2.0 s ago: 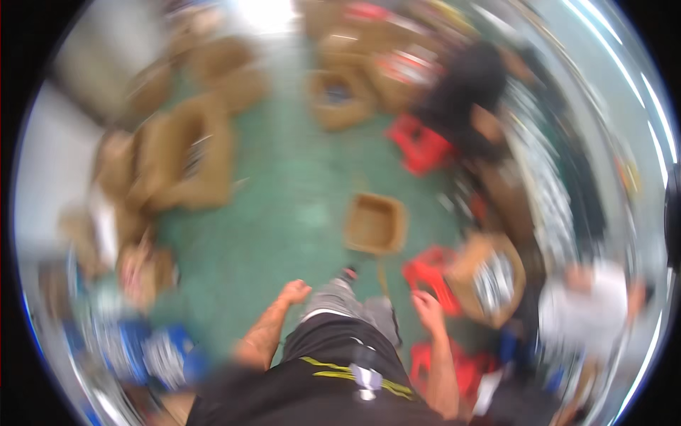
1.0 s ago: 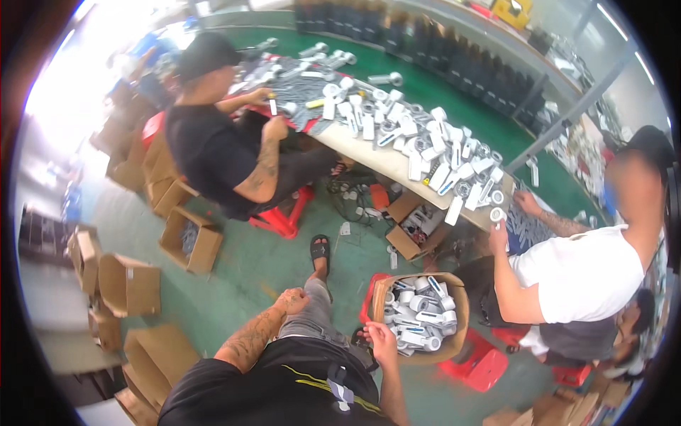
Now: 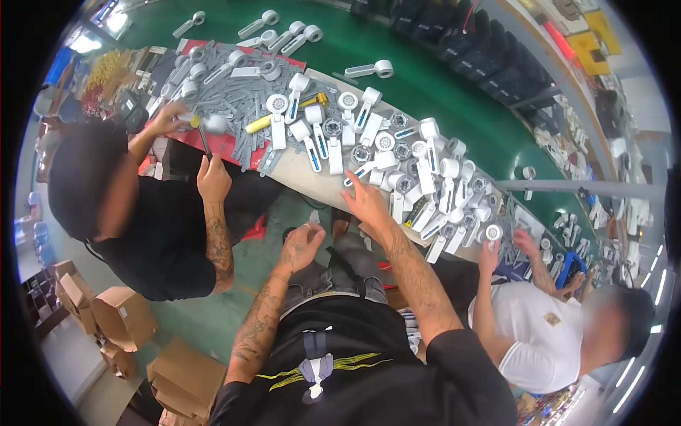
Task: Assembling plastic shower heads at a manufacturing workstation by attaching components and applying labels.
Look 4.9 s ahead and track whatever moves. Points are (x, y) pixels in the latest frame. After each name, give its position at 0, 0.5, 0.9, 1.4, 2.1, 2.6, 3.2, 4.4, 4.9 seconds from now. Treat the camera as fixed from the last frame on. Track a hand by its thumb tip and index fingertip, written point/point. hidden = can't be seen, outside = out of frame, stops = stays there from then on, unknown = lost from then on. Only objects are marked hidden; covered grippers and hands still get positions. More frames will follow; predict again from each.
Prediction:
white shower head: (368, 167) (360, 184) (314, 178) (320, 186) (288, 181) (285, 195) (298, 204) (285, 194) (246, 148)
left hand: (322, 235)/(318, 233) (357, 197)/(352, 198) (312, 174)/(319, 179) (323, 181)/(320, 191) (286, 183)/(280, 172) (280, 194)/(275, 184) (293, 203)/(283, 194) (283, 194)/(272, 184) (246, 147)/(242, 134)
right hand: (347, 194)/(351, 181) (364, 217)/(368, 198) (332, 201)/(323, 172) (298, 147)/(299, 141) (253, 72)/(255, 71) (236, 99)/(230, 91) (291, 137)/(287, 135) (258, 110)/(256, 106) (261, 149)/(264, 145)

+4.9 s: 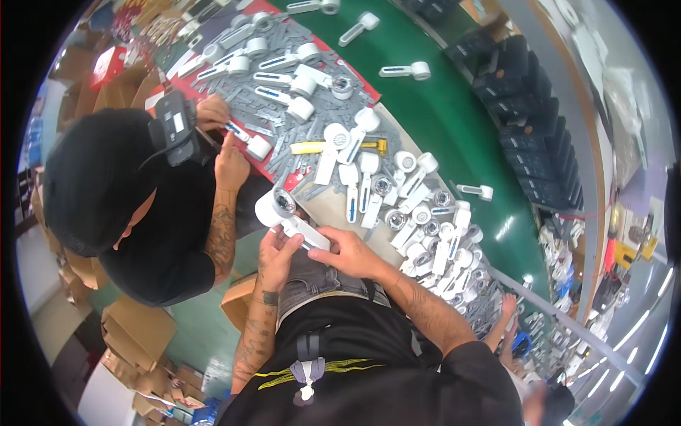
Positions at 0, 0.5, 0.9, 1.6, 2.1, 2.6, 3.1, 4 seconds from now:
white shower head: (289, 219) (338, 248) (352, 247) (308, 228) (306, 224) (314, 228) (331, 230) (325, 218)
left hand: (298, 237)/(293, 213) (349, 268)/(348, 237) (350, 274)/(349, 249) (308, 245)/(308, 227) (305, 242)/(306, 225) (312, 245)/(313, 228) (329, 247)/(330, 232) (323, 233)/(323, 222)
right hand: (313, 252)/(312, 239) (367, 275)/(376, 256) (363, 289)/(365, 265) (402, 140)/(400, 139) (400, 140)/(401, 142) (403, 150)/(403, 150) (390, 123)/(392, 122) (385, 112)/(385, 111)

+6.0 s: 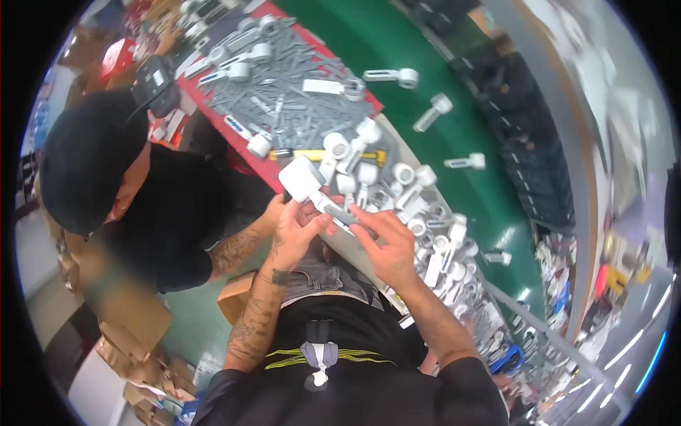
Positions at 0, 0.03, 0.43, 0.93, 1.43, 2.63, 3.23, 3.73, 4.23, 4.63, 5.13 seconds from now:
white shower head: (317, 195) (327, 203) (394, 289) (418, 330) (425, 330) (354, 272) (418, 235) (468, 203) (494, 210) stops
white shower head: (466, 162) (466, 162) (466, 162) (466, 162) (466, 162) (466, 162) (466, 162) (466, 162) (491, 205) (421, 227) (357, 239)
gray plastic strip: (340, 215) (345, 222) (384, 270) (381, 298) (389, 301) hidden hidden hidden hidden hidden hidden
left hand: (327, 214)/(325, 188) (335, 221)/(333, 193) (380, 274)/(378, 243) (374, 307)/(370, 283) (386, 303)/(385, 275) (350, 268)/(343, 260) (346, 271)/(337, 264) (328, 247)/(321, 235) (333, 272)/(330, 266) (406, 258)/(402, 254) (372, 267)/(368, 244)
right hand: (358, 223)/(356, 202) (362, 235)/(359, 216) (396, 286)/(394, 276) (378, 316)/(374, 295) (391, 313)/(406, 303) (346, 246)/(350, 248) (336, 251)/(343, 251) (454, 215)/(455, 211) (486, 207)/(485, 207) (427, 268)/(439, 258) (373, 280)/(378, 260)

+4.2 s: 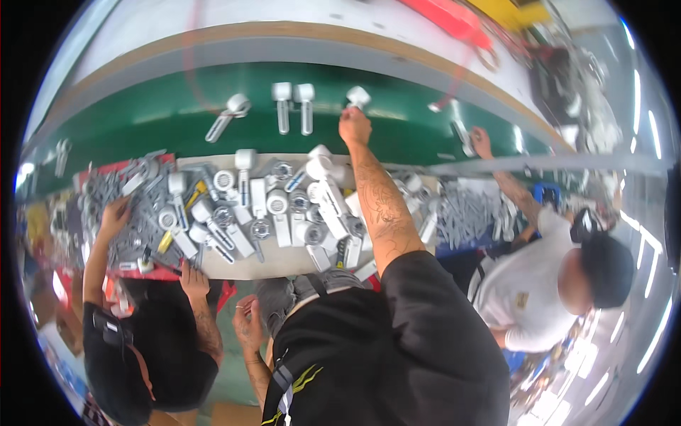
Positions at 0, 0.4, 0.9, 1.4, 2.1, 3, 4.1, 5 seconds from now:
white shower head: (355, 102) (287, 206) (216, 282) (189, 309) (171, 307) (166, 305) (173, 303) (174, 302)
gray plastic strip: hidden hidden hidden hidden hidden (155, 223) (143, 196) (200, 293)
left hand: (255, 302)/(253, 298) (261, 251)/(265, 247) (247, 283)/(236, 266) (217, 303)/(209, 291) (203, 306)/(199, 293) (192, 301)/(188, 289) (196, 303)/(192, 289) (204, 297)/(192, 281)
right hand: (343, 112)/(345, 112) (301, 234)/(307, 213) (259, 292)/(253, 270) (185, 230)/(190, 226) (151, 205)/(151, 199) (147, 218)/(150, 212) (137, 194)/(136, 182) (217, 296)/(195, 294)

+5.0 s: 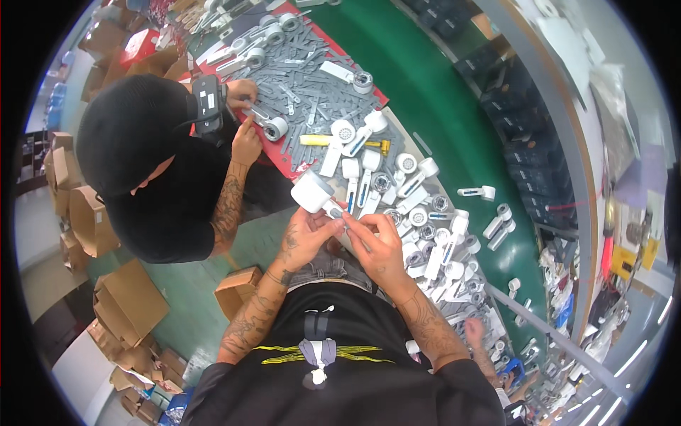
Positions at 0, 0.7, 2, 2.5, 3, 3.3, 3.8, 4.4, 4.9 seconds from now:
white shower head: (322, 199) (357, 273) (346, 289) (345, 252) (352, 251) (420, 202) (493, 192) stops
white shower head: (375, 195) (375, 195) (375, 195) (375, 195) (375, 195) (375, 195) (375, 195) (343, 188) (360, 232)
gray plastic strip: (339, 215) hidden (351, 276) hidden hidden hidden hidden hidden hidden
gray plastic strip: (421, 144) (421, 144) (421, 144) (421, 144) (421, 144) (421, 144) (441, 186) (453, 207) (365, 230)
left hand: (338, 221)/(335, 198) (359, 282)/(359, 254) (340, 286)/(343, 259) (355, 263)/(346, 255) (341, 264)/(338, 254) (355, 221)/(348, 204) (338, 231)/(330, 226) (330, 196)/(337, 194) (360, 239)/(352, 213)
right hand: (354, 233)/(347, 215) (351, 278)/(348, 256) (361, 274)/(359, 264) (338, 237)/(347, 241) (344, 252)/(345, 245) (423, 213)/(428, 204) (444, 187)/(447, 185) (459, 203)/(460, 203) (383, 257)/(383, 238)

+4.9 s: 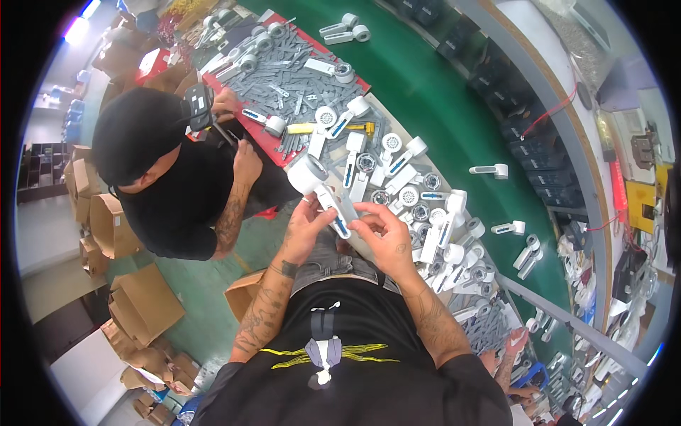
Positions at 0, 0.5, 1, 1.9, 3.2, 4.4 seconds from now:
white shower head: (319, 192) (322, 204) (324, 204) (322, 209) (315, 208) (452, 117)
gray plastic strip: (348, 209) (342, 216) (342, 213) (347, 226) (321, 203) (453, 125)
left hand: (333, 210)/(329, 187) (337, 222)/(341, 202) (344, 221)/(345, 202) (339, 223)/(340, 205) (330, 222)/(319, 218) (318, 207)/(313, 200)
right hand: (354, 226)/(355, 206) (354, 236)/(348, 218) (360, 237)/(352, 217) (345, 239)/(348, 212) (317, 202)/(311, 195) (446, 126)/(458, 119)

